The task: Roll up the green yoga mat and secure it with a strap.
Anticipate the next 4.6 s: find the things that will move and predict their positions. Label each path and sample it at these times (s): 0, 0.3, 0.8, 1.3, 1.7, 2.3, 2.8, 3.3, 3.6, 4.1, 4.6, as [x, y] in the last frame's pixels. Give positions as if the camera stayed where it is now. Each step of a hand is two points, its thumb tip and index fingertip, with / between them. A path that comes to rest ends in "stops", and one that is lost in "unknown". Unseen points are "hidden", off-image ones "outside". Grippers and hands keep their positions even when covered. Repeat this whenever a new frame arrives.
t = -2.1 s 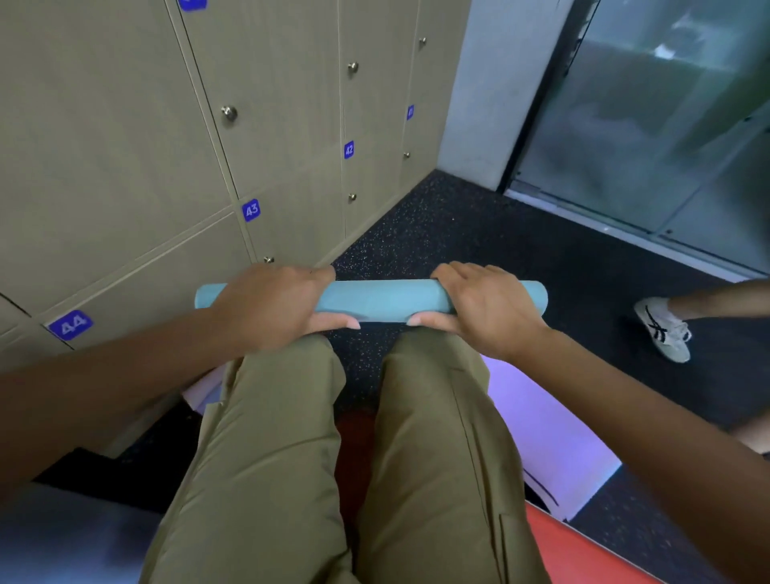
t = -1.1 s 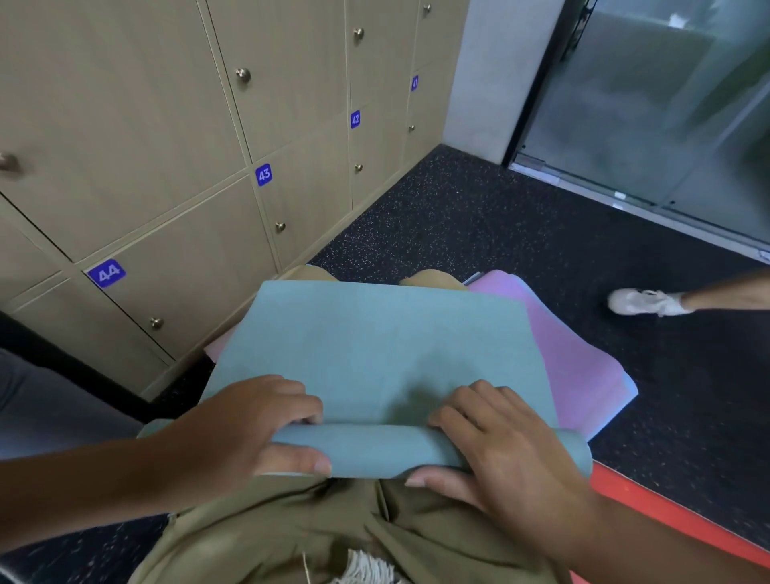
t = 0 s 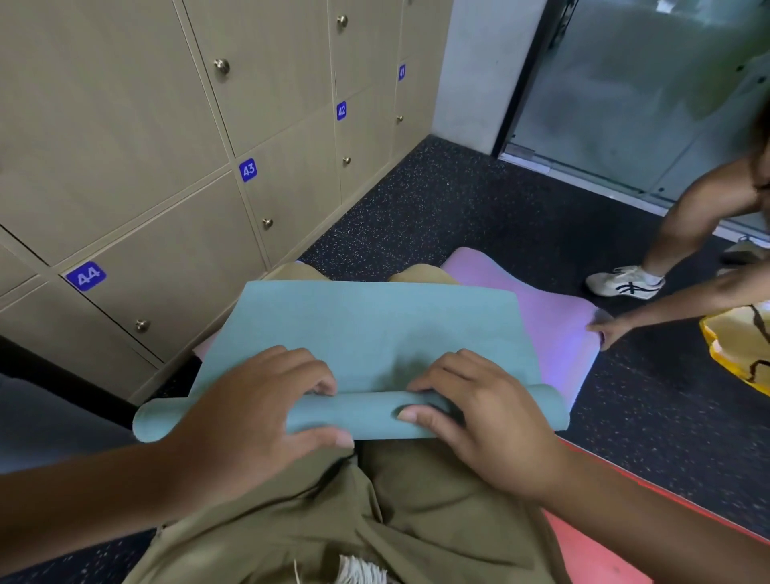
green yoga mat: [373, 359] [370, 354] [371, 341] [370, 331] [367, 326] [369, 312] [371, 300] [368, 284] [369, 277] [376, 253] [415, 202]
left hand: [349, 436]/[327, 409] [341, 401]/[329, 391] [348, 390]/[349, 369] [347, 349]/[351, 334] [345, 354]/[351, 332] [349, 327]/[351, 301] [352, 317]/[355, 289] [364, 308]/[356, 266] [378, 300]/[353, 270] [391, 277]/[358, 249] [405, 235]/[381, 224]
right hand: [405, 404]/[415, 391] [407, 375]/[414, 374] [405, 365]/[407, 355] [412, 360]/[416, 337] [414, 340]/[405, 319] [422, 320]/[420, 298] [412, 298]/[411, 282] [413, 290]/[420, 264] [421, 284]/[430, 259] [451, 236]/[455, 218] [501, 153]/[528, 128]

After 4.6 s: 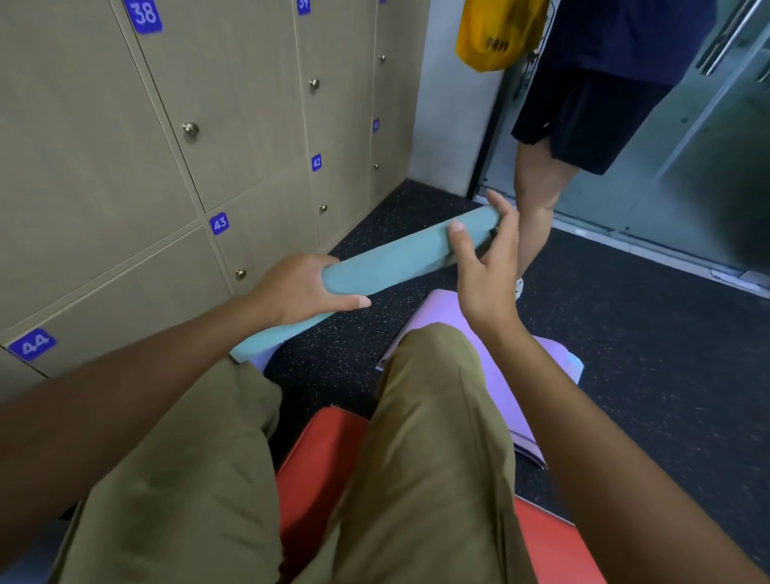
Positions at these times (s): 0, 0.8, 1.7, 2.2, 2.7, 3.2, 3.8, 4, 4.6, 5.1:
green yoga mat: [375, 270] [343, 324] [329, 336] [343, 332] [396, 318] [488, 389] [412, 377] [409, 378] [404, 378] [393, 375]
black elastic strap: hidden hidden hidden hidden hidden hidden hidden hidden outside [633, 536]
left hand: [367, 302]/[343, 289] [387, 327]/[370, 300] [367, 343]/[351, 309] [371, 343]/[355, 311] [417, 346]/[392, 309] [505, 424]/[514, 364] [537, 480]/[527, 419] [529, 481]/[525, 418] [528, 470]/[524, 417] [522, 471]/[521, 414]
right hand: [458, 223]/[484, 198] [320, 267]/[333, 188] [319, 289]/[320, 231] [373, 262]/[361, 215] [432, 273]/[447, 205] [595, 395]/[602, 356] outside outside outside [637, 539]/[613, 493]

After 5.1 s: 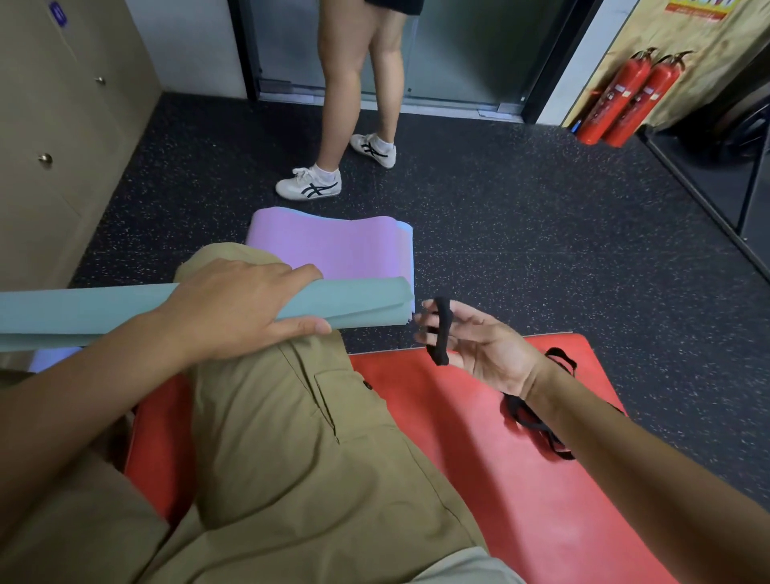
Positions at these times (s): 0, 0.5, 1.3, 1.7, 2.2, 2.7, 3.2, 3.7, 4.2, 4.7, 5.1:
green yoga mat: [150, 307] [144, 309] [135, 308] [131, 315] [123, 320] [190, 323] [74, 265] outside outside outside outside
black elastic strap: [442, 330] [414, 315] [358, 304] [329, 303] [312, 286] [292, 263] [211, 196] [64, 153] outside outside outside
left hand: [324, 328]/[323, 282] [324, 330]/[320, 285] [322, 339]/[316, 287] [318, 335]/[305, 281] [314, 322]/[283, 244] [279, 275]/[262, 265] [188, 154]/[179, 187] [92, 138]/[93, 148] outside outside outside
right hand: [444, 330]/[422, 308] [407, 319]/[394, 283] [364, 328]/[353, 300] [331, 332]/[320, 290] [324, 309]/[300, 266] [306, 280]/[303, 224] [233, 204]/[218, 137] [111, 158]/[86, 66] outside [72, 260]/[54, 232] [94, 273]/[84, 253]

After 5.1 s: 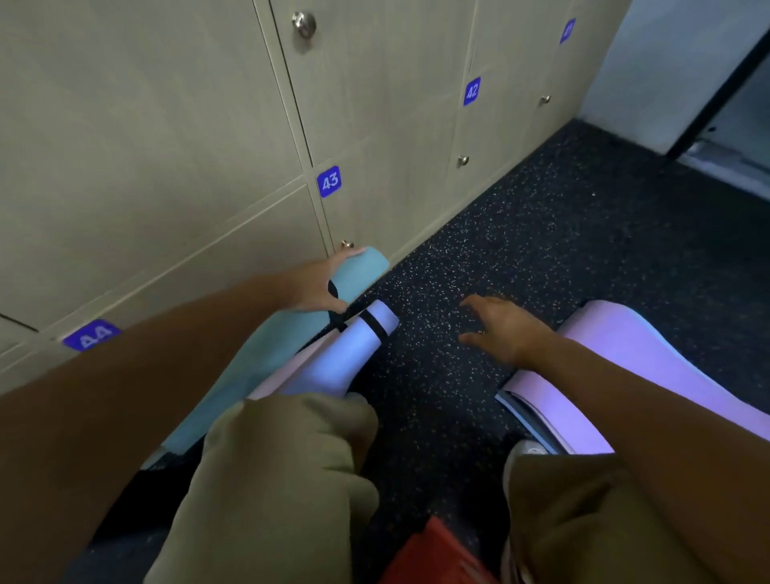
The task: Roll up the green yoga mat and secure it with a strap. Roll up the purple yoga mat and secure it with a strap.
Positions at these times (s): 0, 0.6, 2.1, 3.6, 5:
green yoga mat: [274, 340] [304, 352] [181, 485] stops
black elastic strap: [333, 301] [334, 322] [323, 317] stops
purple yoga mat: [632, 379] [632, 379] [632, 379] [652, 408] [657, 382]
left hand: [341, 309]/[364, 249] [342, 331]/[342, 286] [431, 374]/[429, 366] [452, 369]/[449, 363] [660, 213]/[637, 237]
right hand: [463, 336]/[465, 303] [469, 345]/[468, 322] [518, 395]/[531, 378] [557, 386]/[548, 389] outside

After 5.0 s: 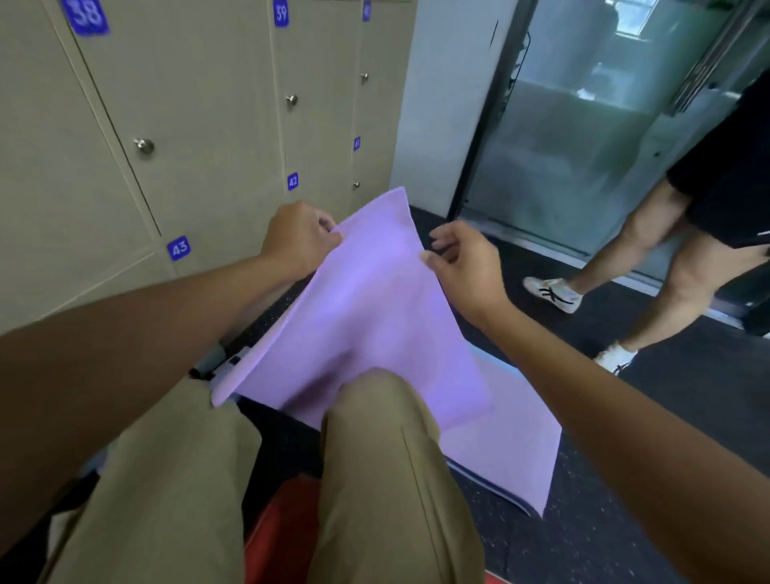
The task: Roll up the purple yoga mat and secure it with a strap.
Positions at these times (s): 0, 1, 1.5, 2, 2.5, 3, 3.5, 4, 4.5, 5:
purple yoga mat: [367, 319] [278, 322] [263, 461] outside outside outside outside outside outside outside
left hand: [336, 236]/[331, 248] [240, 282]/[236, 298] [191, 492]/[196, 494] outside outside outside outside outside outside outside
right hand: [425, 254]/[434, 241] [344, 301]/[353, 297] [352, 471]/[353, 450] outside outside outside outside outside outside outside

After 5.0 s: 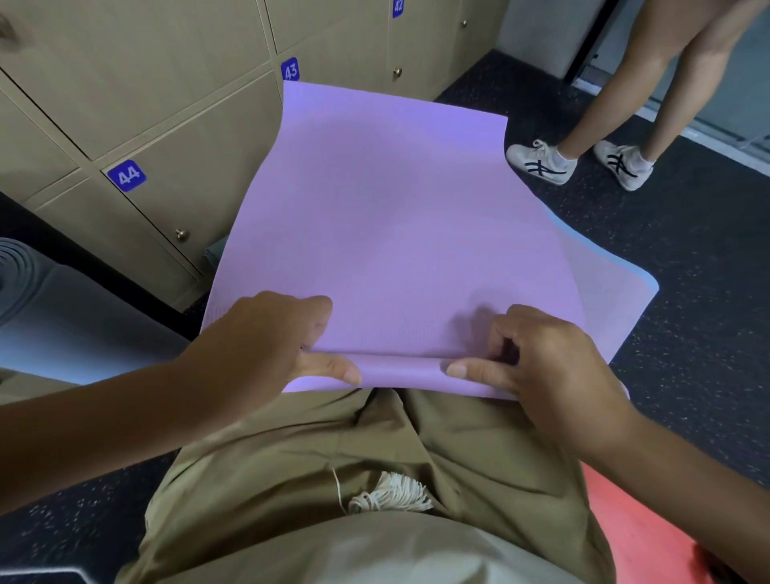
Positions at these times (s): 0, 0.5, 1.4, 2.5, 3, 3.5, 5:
purple yoga mat: [395, 243] [390, 237] [395, 230] [380, 191] [391, 185] [387, 185] [391, 168]
left hand: [366, 382]/[294, 341] [363, 353]/[298, 345] [344, 347]/[306, 338] [346, 300]/[330, 296] [350, 274]/[338, 275] [356, 301]/[338, 273] [371, 209]/[355, 215]
right hand: [451, 372]/[509, 372] [448, 359]/[476, 349] [456, 355]/[494, 352] [451, 281]/[483, 293] [455, 288]/[474, 287] [448, 276]/[469, 276] [471, 212]/[474, 235]

